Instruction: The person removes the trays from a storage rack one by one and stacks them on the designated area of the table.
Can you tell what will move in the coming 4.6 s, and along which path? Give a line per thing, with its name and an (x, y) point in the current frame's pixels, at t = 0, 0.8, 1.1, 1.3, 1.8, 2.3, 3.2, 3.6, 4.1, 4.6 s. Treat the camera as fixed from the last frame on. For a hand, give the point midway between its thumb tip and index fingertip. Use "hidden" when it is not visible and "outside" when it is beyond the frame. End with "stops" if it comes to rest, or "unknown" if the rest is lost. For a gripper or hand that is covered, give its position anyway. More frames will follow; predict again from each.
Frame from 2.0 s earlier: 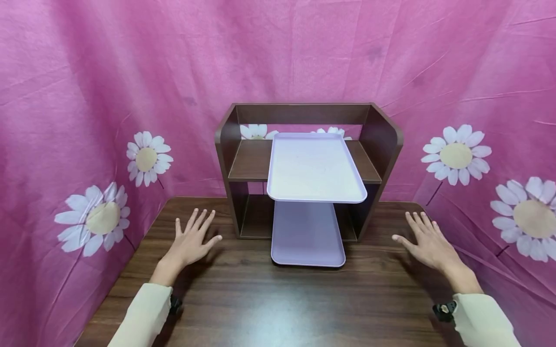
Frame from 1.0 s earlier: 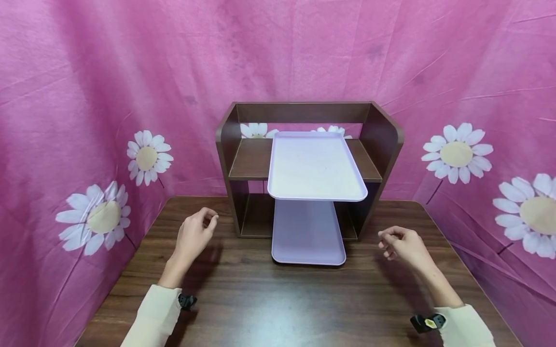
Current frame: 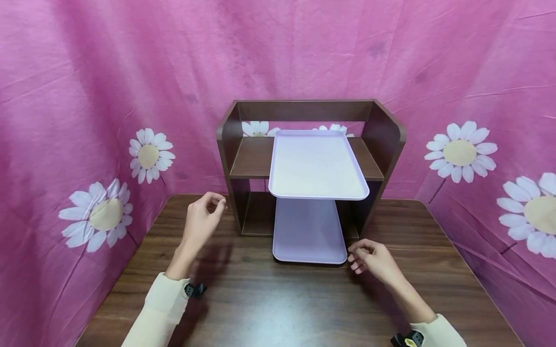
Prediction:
left hand: (226, 203) (228, 185) (229, 177) (232, 174) (235, 169) stops
right hand: (358, 254) (331, 267) (327, 271) (325, 272) (322, 269) (327, 263) (342, 255) (344, 255) (351, 252) (360, 246)

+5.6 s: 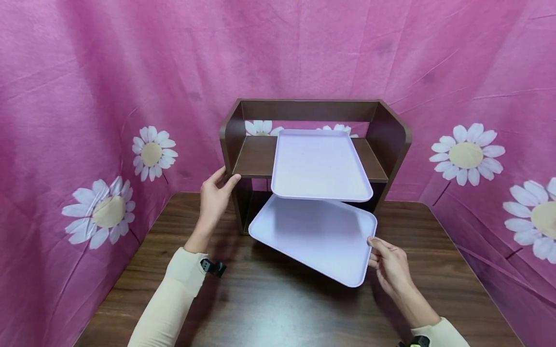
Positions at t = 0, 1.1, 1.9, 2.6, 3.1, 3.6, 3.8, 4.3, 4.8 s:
lavender plastic tray: (315, 234) (314, 255) (309, 276) (309, 282) stops
right hand: (375, 243) (380, 252) (371, 268) (363, 272) (365, 275) (364, 276) (367, 271) (363, 254) (349, 228)

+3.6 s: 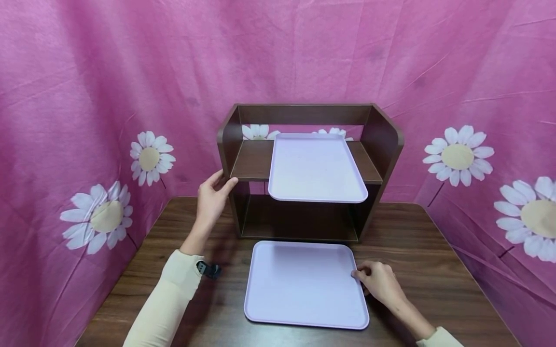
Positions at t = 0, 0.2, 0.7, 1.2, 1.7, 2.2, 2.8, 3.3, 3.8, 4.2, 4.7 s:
pale lavender plastic tray: (314, 166) (314, 166) (314, 166) (314, 166) (314, 166) (314, 166) (321, 166) (326, 166) (327, 166) (327, 167) (325, 171)
right hand: (361, 276) (364, 271) (359, 254) (345, 229) (338, 210) (330, 199) (340, 191) (353, 190) (357, 189) (360, 188) (373, 188)

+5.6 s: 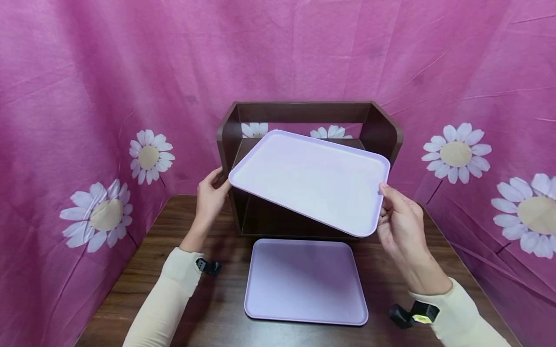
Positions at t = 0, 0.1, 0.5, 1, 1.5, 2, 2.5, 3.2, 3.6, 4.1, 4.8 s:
pale lavender plastic tray: (313, 180) (313, 181) (316, 185) (325, 195) (324, 207) (323, 221) (322, 233) (322, 247) (319, 254) (316, 261) (316, 269)
right hand: (389, 185) (390, 185) (396, 185) (403, 191) (404, 202) (401, 213) (398, 223) (395, 238) (390, 243) (385, 250) (381, 258)

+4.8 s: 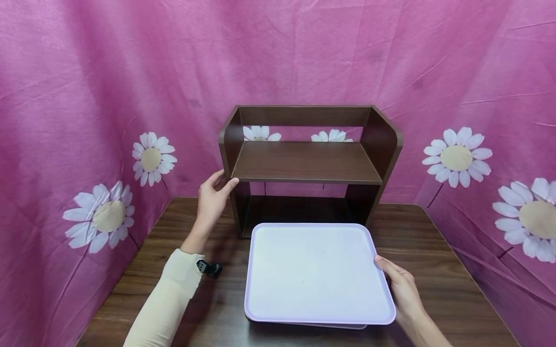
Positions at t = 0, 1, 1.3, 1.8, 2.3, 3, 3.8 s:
pale lavender plastic tray: (316, 272) (311, 278) (309, 279) (308, 280) stops
right hand: (382, 261) (371, 268) (368, 270) (366, 271) (365, 275) (363, 280) (364, 282)

